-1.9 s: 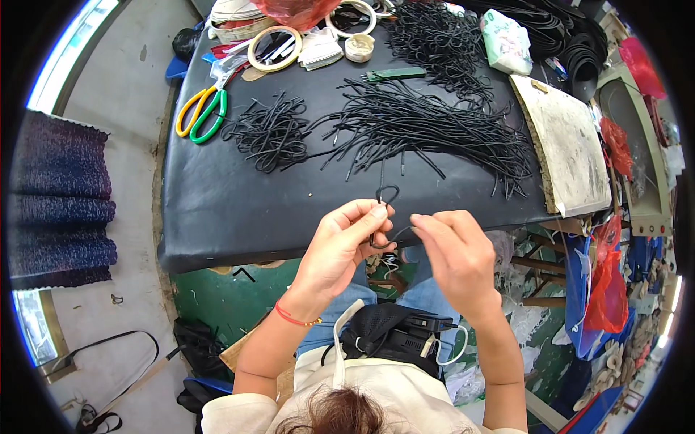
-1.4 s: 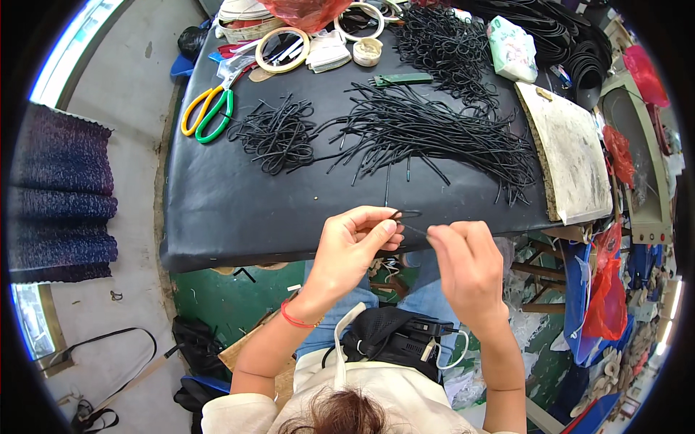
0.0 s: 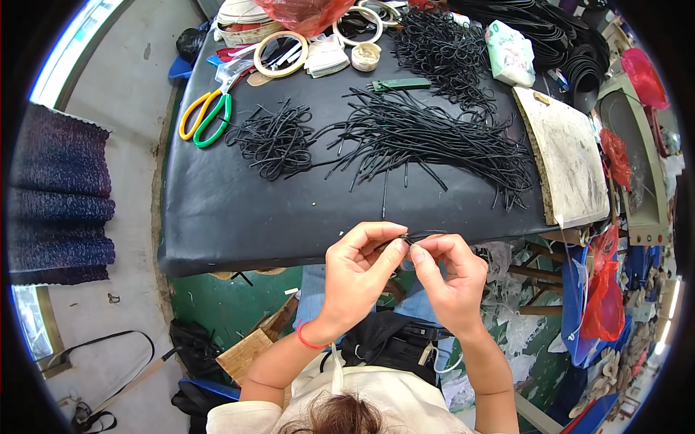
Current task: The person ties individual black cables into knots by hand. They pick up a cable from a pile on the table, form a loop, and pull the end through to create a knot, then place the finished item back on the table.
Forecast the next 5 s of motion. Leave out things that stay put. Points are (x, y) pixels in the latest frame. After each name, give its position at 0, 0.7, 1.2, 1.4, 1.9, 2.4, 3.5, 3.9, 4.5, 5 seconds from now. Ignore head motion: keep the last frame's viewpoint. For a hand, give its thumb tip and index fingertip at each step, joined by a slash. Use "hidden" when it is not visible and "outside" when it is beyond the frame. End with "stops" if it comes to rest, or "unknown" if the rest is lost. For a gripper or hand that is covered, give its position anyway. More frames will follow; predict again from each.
black cable: (408, 238) (407, 252) (424, 254) (423, 256) (423, 255) (422, 255) (419, 264) (420, 252) (418, 258) (415, 261)
left hand: (401, 245)/(403, 229) (405, 258)/(402, 237) (413, 263)/(414, 260) (412, 260)/(409, 255) (408, 262)/(409, 256) (413, 265)/(413, 256) (420, 272)/(417, 263) (416, 268)/(409, 266) (413, 262)/(409, 257) (408, 268)/(410, 282)
right hand: (416, 252)/(420, 247) (416, 246)/(417, 241) (435, 225)/(432, 232) (434, 228)/(430, 232) (431, 230)/(430, 231) (430, 228)/(430, 230) (424, 245)/(423, 251) (421, 226)/(420, 239) (418, 232)/(415, 239) (415, 260)/(421, 259)

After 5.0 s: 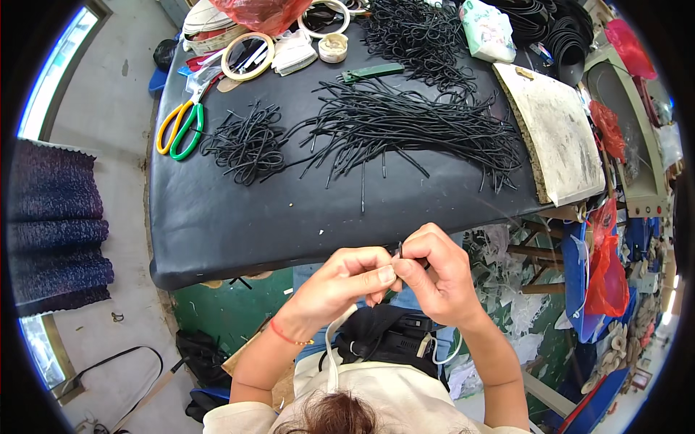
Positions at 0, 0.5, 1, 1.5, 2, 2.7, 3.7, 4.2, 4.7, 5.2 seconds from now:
black cable: (397, 256) (402, 247) (395, 242) (397, 246) (389, 248) (389, 248) (403, 225) (408, 255) (403, 229) (412, 235)
left hand: (390, 264)/(395, 278) (385, 259)/(392, 245) (379, 250)/(387, 235) (383, 251)/(388, 237) (392, 259)/(399, 250) (393, 249)/(404, 254) (385, 232)/(403, 218) (407, 268)/(413, 246) (398, 245)/(400, 215) (398, 245)/(405, 227)
right hand: (397, 255)/(404, 253) (415, 230)/(405, 236) (409, 238)/(403, 234) (409, 241)/(404, 240) (403, 242)/(394, 232) (407, 242)/(407, 234) (416, 243)/(418, 230) (432, 259)/(433, 248) (425, 247)/(432, 229) (428, 251)/(429, 227)

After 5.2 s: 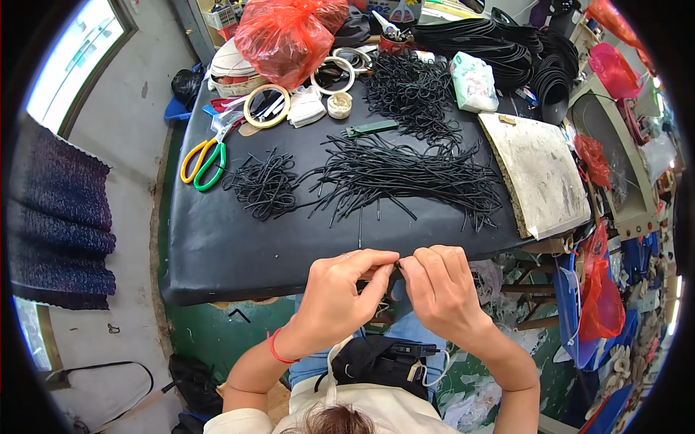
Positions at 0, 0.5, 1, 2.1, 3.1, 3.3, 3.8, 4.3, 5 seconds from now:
black cable: (396, 264) (399, 275) (395, 263) (403, 252) (376, 264) (374, 261) (377, 261) (382, 268) (385, 270)
left hand: (385, 271)/(391, 257) (391, 276)/(396, 273) (389, 264)/(389, 266) (396, 255)/(399, 252) (370, 275)/(380, 274) (367, 270)/(376, 264) (367, 265)/(376, 260) (375, 273)/(382, 273) (375, 271)/(385, 262)
right hand: (411, 277)/(411, 257) (407, 282)/(408, 275) (411, 272)/(407, 259) (421, 260)/(418, 246) (406, 256)/(411, 251) (389, 267)/(388, 256) (386, 277)/(384, 265) (397, 280)/(395, 264) (398, 275)/(395, 267)

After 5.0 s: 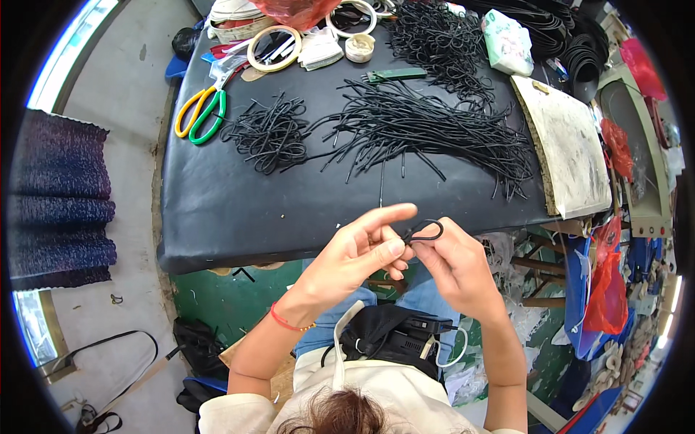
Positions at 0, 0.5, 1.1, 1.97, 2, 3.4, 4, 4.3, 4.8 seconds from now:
black cable: (409, 238) (408, 236) (406, 231) (421, 249) (419, 248) (419, 255) (415, 249) (416, 256) (417, 244)
left hand: (399, 240)/(409, 228) (395, 239)/(401, 228) (398, 239)/(400, 224) (414, 259)/(412, 229) (415, 258)/(413, 230) (410, 265)/(413, 246) (413, 262)/(412, 240) (411, 259)/(411, 244) (411, 247)/(412, 247)
right hand: (422, 244)/(420, 235) (406, 263)/(406, 246) (406, 249)/(418, 244) (424, 229)/(421, 232) (426, 229)/(422, 231) (426, 243)/(425, 252) (424, 239)/(421, 249) (425, 232)/(416, 246) (429, 234)/(426, 243)

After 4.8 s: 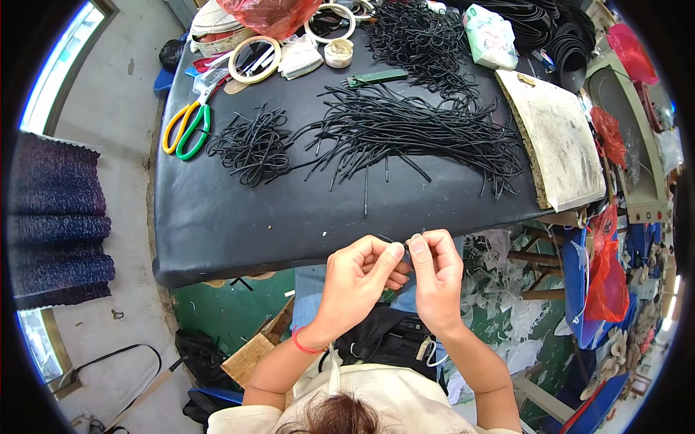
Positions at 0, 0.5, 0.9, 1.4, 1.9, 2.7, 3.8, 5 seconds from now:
black cable: (406, 247) (407, 255) (405, 253) (403, 247) (400, 261) (398, 261) (401, 264) (402, 271)
left hand: (400, 251)/(402, 251) (404, 261)/(401, 247) (393, 257)/(397, 248) (394, 255)/(396, 246) (392, 256)/(395, 253) (387, 271)/(397, 244) (394, 281)/(400, 250) (400, 288)/(398, 267)
right hand: (418, 237)/(416, 247) (412, 238)/(412, 244) (414, 237)/(420, 233) (412, 256)/(416, 241) (412, 269)/(414, 257) (411, 272)/(412, 260) (409, 275)/(417, 267) (406, 247)/(402, 253)

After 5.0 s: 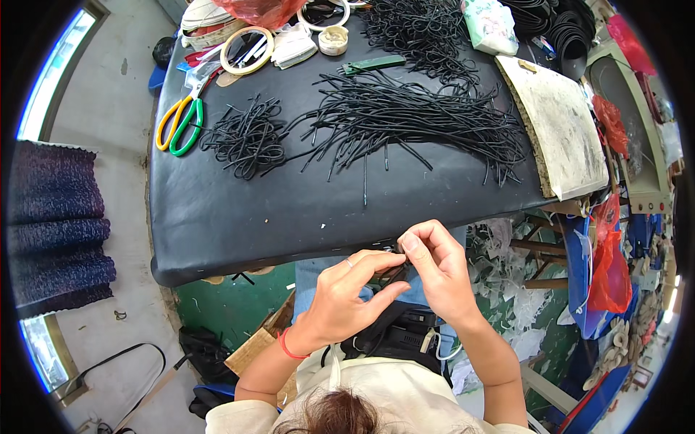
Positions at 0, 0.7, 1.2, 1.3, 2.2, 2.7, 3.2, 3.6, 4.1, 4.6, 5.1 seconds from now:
black cable: (404, 264) (408, 268) (411, 271) (406, 274) (421, 267) (419, 263) (417, 265) (416, 268) (416, 272) (423, 259) (417, 236)
left hand: (403, 281)/(400, 259) (399, 285)/(398, 262) (402, 286)/(402, 265) (399, 284)/(399, 267) (406, 268)/(394, 261) (397, 258)/(385, 256) (411, 273)/(413, 249) (408, 279)/(402, 260) (410, 283)/(408, 272) (408, 279)/(406, 256) (412, 239)/(419, 233)
right hand: (408, 239)/(404, 244) (412, 240)/(413, 242) (413, 242)/(416, 243) (409, 247)/(413, 248) (430, 241)/(435, 240) (424, 244)/(432, 240) (422, 239)/(428, 238) (439, 238)/(425, 255) (424, 249)/(430, 272) (439, 224)/(443, 255) (426, 230)/(422, 215)

